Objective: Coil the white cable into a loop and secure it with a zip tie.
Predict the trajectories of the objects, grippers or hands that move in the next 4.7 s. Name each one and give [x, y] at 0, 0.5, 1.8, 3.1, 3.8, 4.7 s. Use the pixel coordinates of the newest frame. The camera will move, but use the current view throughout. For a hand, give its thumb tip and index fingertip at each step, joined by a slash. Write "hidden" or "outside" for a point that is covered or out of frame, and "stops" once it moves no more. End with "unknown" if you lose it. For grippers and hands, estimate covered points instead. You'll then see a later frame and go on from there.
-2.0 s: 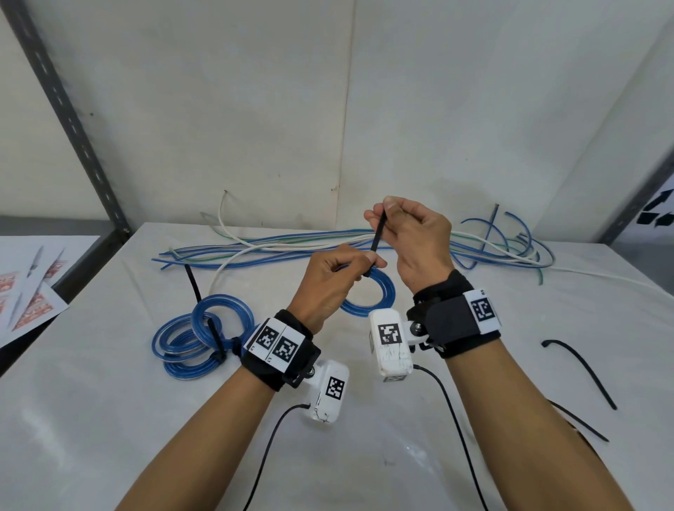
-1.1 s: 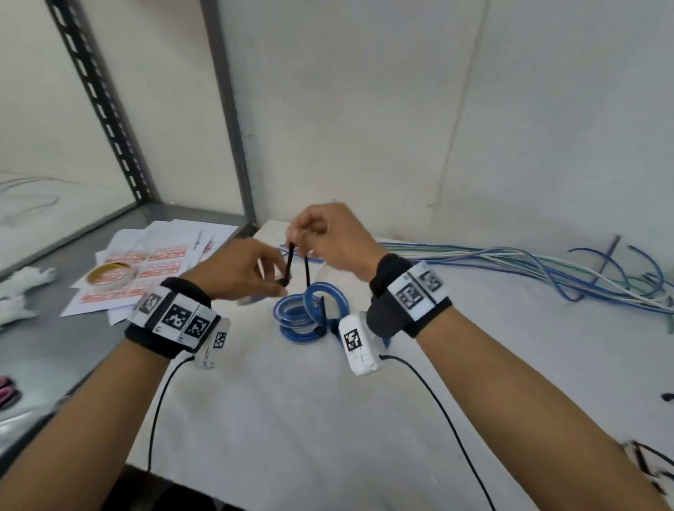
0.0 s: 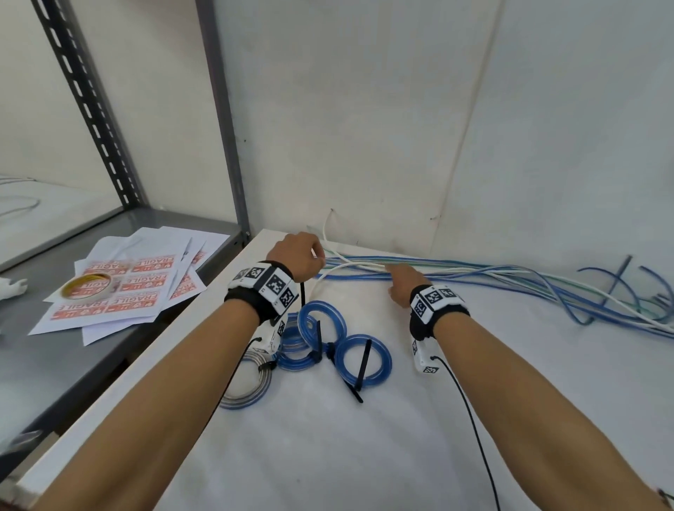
white cable: [358, 266] [399, 255] [575, 161] [481, 277] [457, 274] [462, 272]
left hand: [324, 259]/[320, 258] [373, 251]/[372, 232] [437, 174]/[447, 185] [424, 253]/[438, 295] [435, 274]/[442, 289] [438, 246]/[449, 270]
right hand: [393, 288]/[388, 270] [421, 243]/[412, 246] [594, 191]/[572, 203] [450, 283]/[430, 276] [452, 254]/[451, 257] [461, 246]/[461, 247]

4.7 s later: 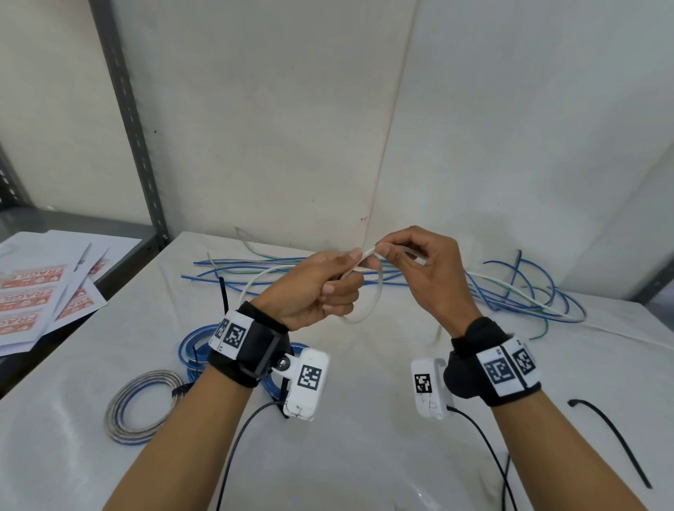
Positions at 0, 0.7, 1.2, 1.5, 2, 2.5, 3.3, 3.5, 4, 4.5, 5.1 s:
white cable: [364, 279] [333, 240] [315, 244] [343, 257] [360, 265] [316, 232] [351, 278] [359, 280] [332, 258] [324, 269] [336, 254]
left hand: [359, 249]/[368, 272] [306, 212]/[292, 242] [294, 204]/[308, 217] [349, 246]/[345, 270] [343, 235]/[329, 264] [283, 204]/[283, 223] [351, 266]/[326, 292] [355, 250]/[331, 277] [312, 220]/[301, 250] [317, 229]/[297, 258] [309, 217]/[316, 232]
right hand: [381, 248]/[381, 249] [424, 217]/[418, 227] [379, 273]/[377, 291] [352, 287]/[360, 286] [363, 235]/[360, 238] [380, 265]/[378, 255] [384, 285]/[382, 286] [386, 260]/[376, 258] [385, 277]/[380, 267] [428, 249]/[411, 247] [357, 293]/[348, 280]

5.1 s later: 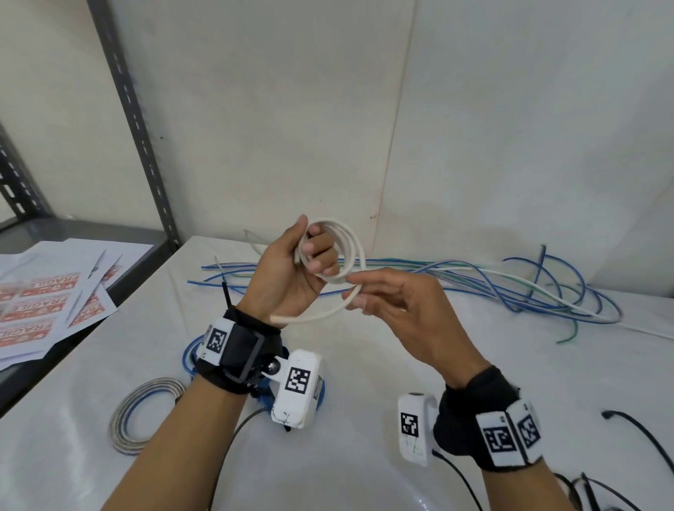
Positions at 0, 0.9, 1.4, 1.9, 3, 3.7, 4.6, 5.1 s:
white cable: [335, 256] [369, 307] [359, 298] [346, 306] [368, 316] [458, 362] [343, 300] [344, 307]
black zip tie: [645, 433] [645, 433] [645, 433] [645, 433] [645, 433] [629, 427] [363, 273] [348, 281]
left hand: [307, 218]/[313, 233] [371, 256]/[382, 288] [338, 255]/[340, 249] [331, 257]/[338, 255] [353, 263]/[359, 267] [452, 308]/[452, 313] [313, 256]/[314, 257] [322, 265]/[337, 257]
right hand: [359, 297]/[349, 283] [387, 261]/[377, 255] [379, 269]/[366, 252] [334, 339]/[352, 262] [384, 286]/[370, 274] [640, 421]/[648, 421] [364, 283]/[357, 300] [351, 290]/[346, 289]

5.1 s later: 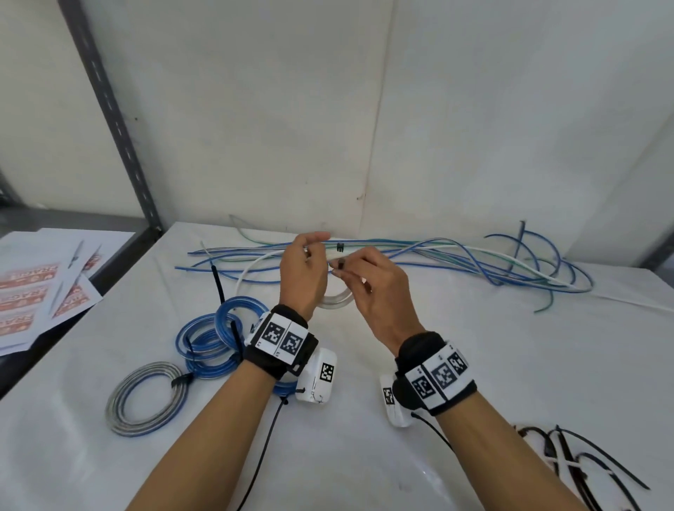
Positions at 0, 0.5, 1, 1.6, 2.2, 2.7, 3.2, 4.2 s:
white cable: [335, 284] [338, 293] [339, 279] [345, 278] [356, 284] [373, 298] [365, 290] [359, 291]
black zip tie: [340, 256] [338, 265] [343, 250] [349, 254] [358, 266] [377, 258] [366, 257] [371, 217]
left hand: [312, 245]/[326, 237] [326, 254]/[341, 268] [323, 233]/[331, 250] [326, 236]/[339, 248] [337, 244]/[349, 257] [361, 259]/[369, 274] [349, 247]/[350, 267] [363, 237]/[354, 263]
right hand: [342, 268]/[336, 267] [346, 276]/[337, 272] [354, 243]/[346, 278] [356, 247]/[354, 281] [357, 235]/[357, 265] [396, 212]/[390, 217] [373, 231]/[370, 246] [363, 219]/[356, 228]

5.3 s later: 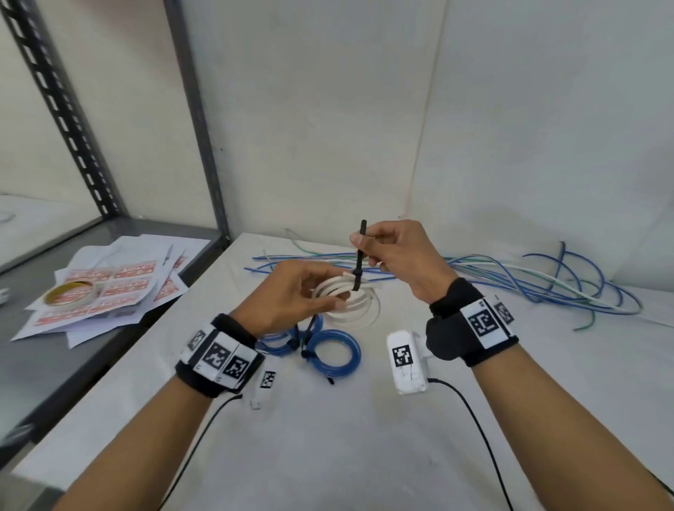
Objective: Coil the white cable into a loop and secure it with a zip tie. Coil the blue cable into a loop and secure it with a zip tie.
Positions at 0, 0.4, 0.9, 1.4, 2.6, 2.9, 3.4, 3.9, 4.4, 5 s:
white cable: [348, 298] [304, 324] [310, 294] [311, 298] [316, 306] [314, 302] [299, 350] [288, 386] stops
black zip tie: [359, 256] [319, 274] [306, 257] [307, 257] [325, 238] [326, 240] [294, 359] [311, 364] stops
long blue cable: hidden hidden hidden hidden hidden hidden hidden hidden [366, 281] [396, 275]
left hand: [347, 305]/[355, 283] [300, 310]/[306, 301] [297, 266]/[301, 275] [290, 264]/[301, 283] [317, 260]/[317, 277] [319, 271]/[319, 276] [274, 394]/[294, 363] [283, 324]/[294, 327] [341, 272]/[341, 266] [364, 283]/[359, 275]
right hand: [355, 235]/[357, 243] [319, 248]/[320, 262] [339, 223]/[311, 255] [311, 249]/[309, 261] [322, 248]/[315, 251] [323, 240]/[315, 248] [303, 329]/[289, 332] [305, 319]/[305, 322] [401, 283]/[396, 261] [447, 276]/[448, 273]

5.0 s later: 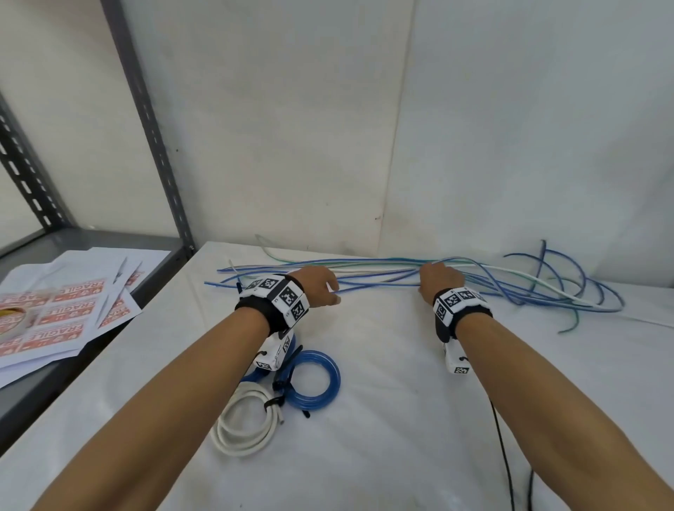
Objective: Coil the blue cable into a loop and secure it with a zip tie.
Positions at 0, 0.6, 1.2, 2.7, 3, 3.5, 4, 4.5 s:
long blue cable: [374, 284] [449, 162] [399, 160] [375, 152] [410, 196] [426, 231] [366, 294] [365, 269]
left hand: [339, 296]/[335, 286] [404, 205]/[403, 205] [336, 145]/[346, 162] [301, 215]/[324, 232] [338, 227]/[350, 240] [359, 254]/[368, 249] [358, 289]/[362, 284] [349, 261]/[351, 256]
right hand: [428, 281]/[429, 278] [483, 166]/[483, 176] [479, 284]/[478, 291] [424, 234]/[418, 231] [413, 252]/[419, 229] [384, 268]/[373, 264] [371, 273]/[375, 268] [386, 255]/[385, 254]

